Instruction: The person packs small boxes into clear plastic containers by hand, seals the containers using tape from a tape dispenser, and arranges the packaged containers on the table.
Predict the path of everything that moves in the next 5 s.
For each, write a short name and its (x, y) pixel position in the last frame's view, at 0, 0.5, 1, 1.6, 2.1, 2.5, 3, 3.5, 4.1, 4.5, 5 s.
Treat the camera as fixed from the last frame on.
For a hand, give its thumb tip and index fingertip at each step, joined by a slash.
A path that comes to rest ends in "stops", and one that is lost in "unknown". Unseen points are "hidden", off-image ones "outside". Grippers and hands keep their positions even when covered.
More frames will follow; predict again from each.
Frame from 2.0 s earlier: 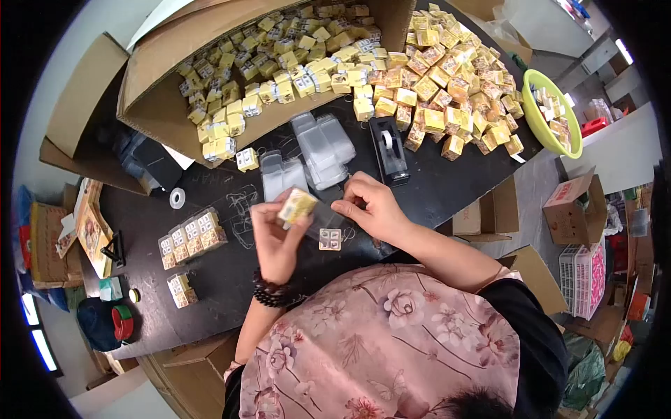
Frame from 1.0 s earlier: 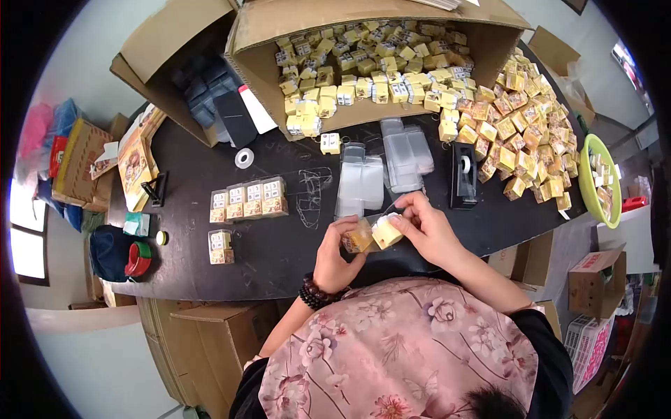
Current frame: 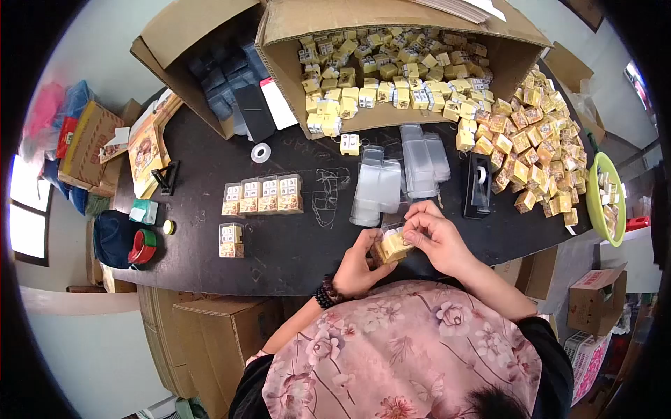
clear plastic container with yellow box: (391, 244) (394, 254) (397, 252) (408, 258) (460, 233) (462, 233) (453, 216) (407, 260) (249, 229) stops
yellow keychain toy with white keys: (395, 242) (389, 246) (396, 244) (409, 249) (467, 227) (467, 227) (457, 214) (408, 250) (250, 223) stops
clear plastic container: hidden hidden hidden hidden hidden hidden hidden hidden hidden (370, 184) (382, 222)
left hand: (390, 265)/(384, 235) (368, 232)/(394, 224) (385, 245)/(399, 231) (405, 251)/(411, 232) (472, 217)/(475, 203) (473, 217)/(475, 209) (460, 221)/(462, 198) (395, 245)/(408, 227) (258, 236)/(237, 220) (374, 190)/(355, 177) (373, 221)/(358, 194)
right hand: (405, 237)/(405, 233) (398, 253)/(393, 241) (402, 239)/(414, 237) (419, 245)/(411, 237) (485, 208)/(484, 206) (485, 222)/(482, 222) (472, 228)/(469, 232) (413, 243)/(426, 237) (384, 231)/(383, 217) (398, 230)/(397, 218) (396, 223)/(393, 230)

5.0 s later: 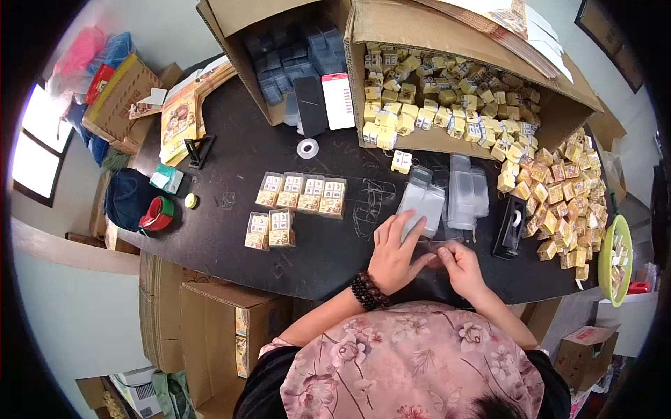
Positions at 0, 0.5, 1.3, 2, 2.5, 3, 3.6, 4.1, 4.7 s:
clear plastic container: (428, 247) (454, 282) (417, 270) (400, 244) (415, 240) (422, 222) (419, 225) (421, 245) (439, 247)
yellow keychain toy with white keys: (402, 161) (402, 161) (403, 158) (450, 262) stops
small yellow printed box: hidden hidden hidden hidden (536, 192) (447, 252) (462, 239) (456, 239) (446, 231)
left hand: (421, 245)/(416, 217) (441, 279)/(438, 273) (383, 286)/(392, 266) (390, 263)/(385, 238) (407, 265)/(401, 236) (434, 254)/(417, 214) (428, 256)/(414, 220) (425, 260)/(429, 240) (433, 274)/(443, 250)
right hand: (439, 250)/(433, 256) (456, 287)/(435, 262) (403, 164)/(405, 143) (480, 247)/(487, 233) (538, 203)/(545, 190) (449, 266)/(443, 234) (453, 253)/(456, 224) (459, 243)/(458, 225) (460, 239)/(462, 225)

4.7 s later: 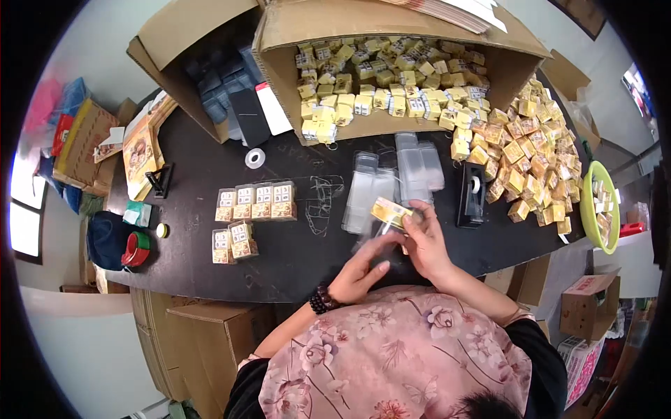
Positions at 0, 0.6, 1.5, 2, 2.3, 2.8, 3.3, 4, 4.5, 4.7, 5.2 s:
clear plastic container: (386, 230) (376, 256) (416, 254) (461, 257) (456, 260) (450, 244) (429, 242) (379, 286) (357, 241) (367, 243) (379, 255)
yellow keychain toy with white keys: (410, 242) (410, 242) (410, 242) (410, 242) (410, 242) (410, 242) (410, 242) (410, 242) (412, 242) (414, 234) (383, 253)
small yellow printed box: (391, 213) (377, 243) (422, 239) (467, 250) (462, 253) (458, 230) (435, 229) (359, 288) (354, 255) (360, 251) (372, 265)
left hand: (383, 258)/(389, 233) (372, 255)/(364, 227) (417, 240)/(421, 226) (465, 253)/(471, 241) (460, 255)/(465, 246) (453, 236)/(458, 219) (422, 257)/(439, 243) (353, 294)/(374, 275) (352, 255)/(356, 231) (369, 267)/(361, 229) (384, 282)/(381, 233)
right hand: (407, 218)/(409, 203) (394, 235)/(390, 231) (451, 228)/(448, 211) (481, 219)/(478, 218) (486, 222)/(484, 222) (480, 243)/(478, 244) (446, 239)/(444, 253) (476, 222)/(475, 226) (409, 256)/(407, 233) (411, 243)/(407, 220) (406, 255)/(401, 242)

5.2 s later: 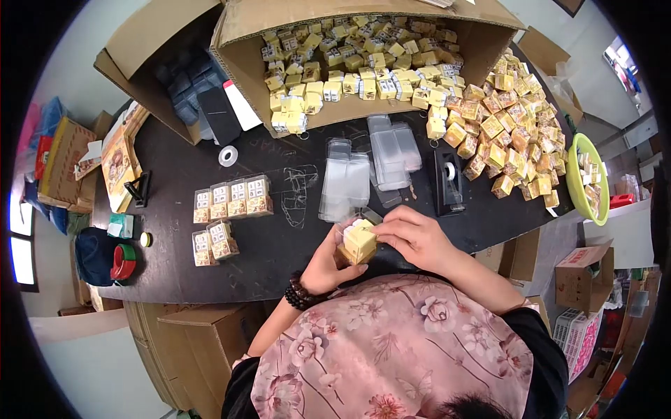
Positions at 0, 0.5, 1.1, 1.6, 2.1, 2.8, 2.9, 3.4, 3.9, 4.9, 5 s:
clear plastic container: (355, 242) (359, 247) (368, 265) (374, 264) (392, 262) (426, 233) (427, 234) (431, 229) (404, 222) (239, 238) (242, 237)
yellow keychain toy with white keys: (360, 240) (362, 243) (366, 259) (373, 254) (393, 252) (431, 228) (432, 228) (432, 227) (401, 208) (238, 233) (241, 233)
small yellow printed box: (350, 252) (360, 261) (371, 281) (373, 280) (392, 276) (424, 243) (425, 243) (421, 242) (416, 239) (244, 250) (244, 250)
left hand: (365, 270)/(357, 219) (364, 277)/(363, 226) (349, 242)/(378, 241) (377, 263)/(382, 236) (402, 261)/(403, 234) (440, 219)/(444, 205) (443, 219)/(444, 204) (444, 242)/(447, 202) (375, 186)/(419, 189) (252, 237)/(226, 233) (254, 232)/(229, 229)
right hand: (384, 240)/(377, 226) (375, 252)/(367, 245) (367, 262)/(365, 253) (377, 250)/(386, 246) (407, 245)/(397, 240) (468, 208)/(466, 209) (457, 217)/(455, 220) (452, 235)/(448, 243) (473, 227)/(470, 221) (535, 316)/(531, 299) (534, 309)/(533, 292)

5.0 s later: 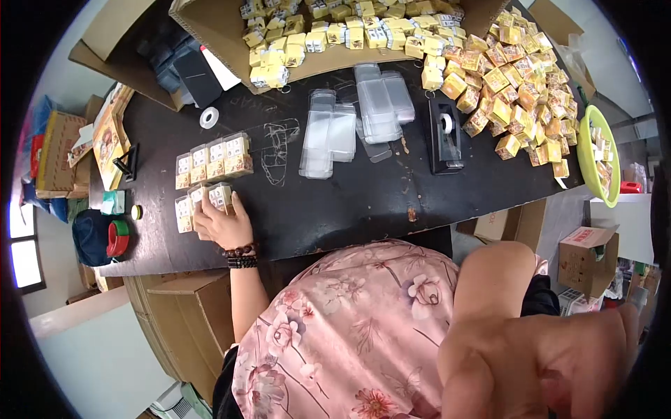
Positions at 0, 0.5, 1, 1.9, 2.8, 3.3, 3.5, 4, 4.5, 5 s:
clear plastic container: hidden (315, 131) (330, 179) (354, 221) (342, 173) (315, 162) (343, 172) (344, 171) (354, 193) (365, 206)
small yellow printed box: hidden hidden hidden hidden (404, 186) (378, 182) (399, 134) (363, 155) (353, 179) (366, 189)
left hand: (231, 193)/(204, 192) (321, 132)/(298, 126) (331, 184)/(306, 151) (352, 241)/(344, 241) (369, 218)/(346, 155) (365, 216)/(318, 141) (356, 210)/(343, 160) (348, 198)/(350, 161) (347, 210)/(331, 168) (360, 202)/(336, 165)
right hand: (541, 328)/(546, 302) (591, 278)/(600, 257) (347, 173)/(348, 178) (401, 189)/(395, 154) (420, 177)/(395, 159) (381, 193)/(375, 153) (402, 154)/(405, 115) (377, 173)/(372, 140) (367, 186)/(362, 163) (382, 173)/(388, 177)

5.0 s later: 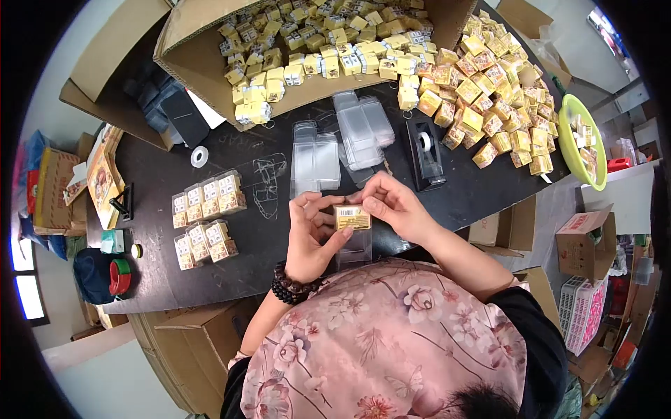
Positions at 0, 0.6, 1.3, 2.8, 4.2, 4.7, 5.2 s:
clear plastic container: (353, 233) (325, 235) (236, 229) (304, 238) (318, 255) (350, 246) (414, 208)
small yellow printed box: (352, 217) (324, 220) (246, 250) (300, 250) (322, 272) (348, 261) (407, 219)
yellow keychain toy with white keys: hidden (253, 112) (271, 126) (273, 245) (286, 256) (339, 242) (430, 201)
left hand: (349, 229)/(322, 197) (318, 231)/(308, 206) (235, 248)/(244, 226) (322, 263)/(312, 226) (322, 257)/(326, 224) (341, 213)/(363, 207) (423, 188)/(429, 177)
right hand: (365, 200)/(372, 203) (335, 213)/(321, 203) (279, 129)/(285, 109) (320, 232)/(315, 227) (315, 236)/(310, 232) (361, 245)/(352, 223) (446, 171)/(443, 172)

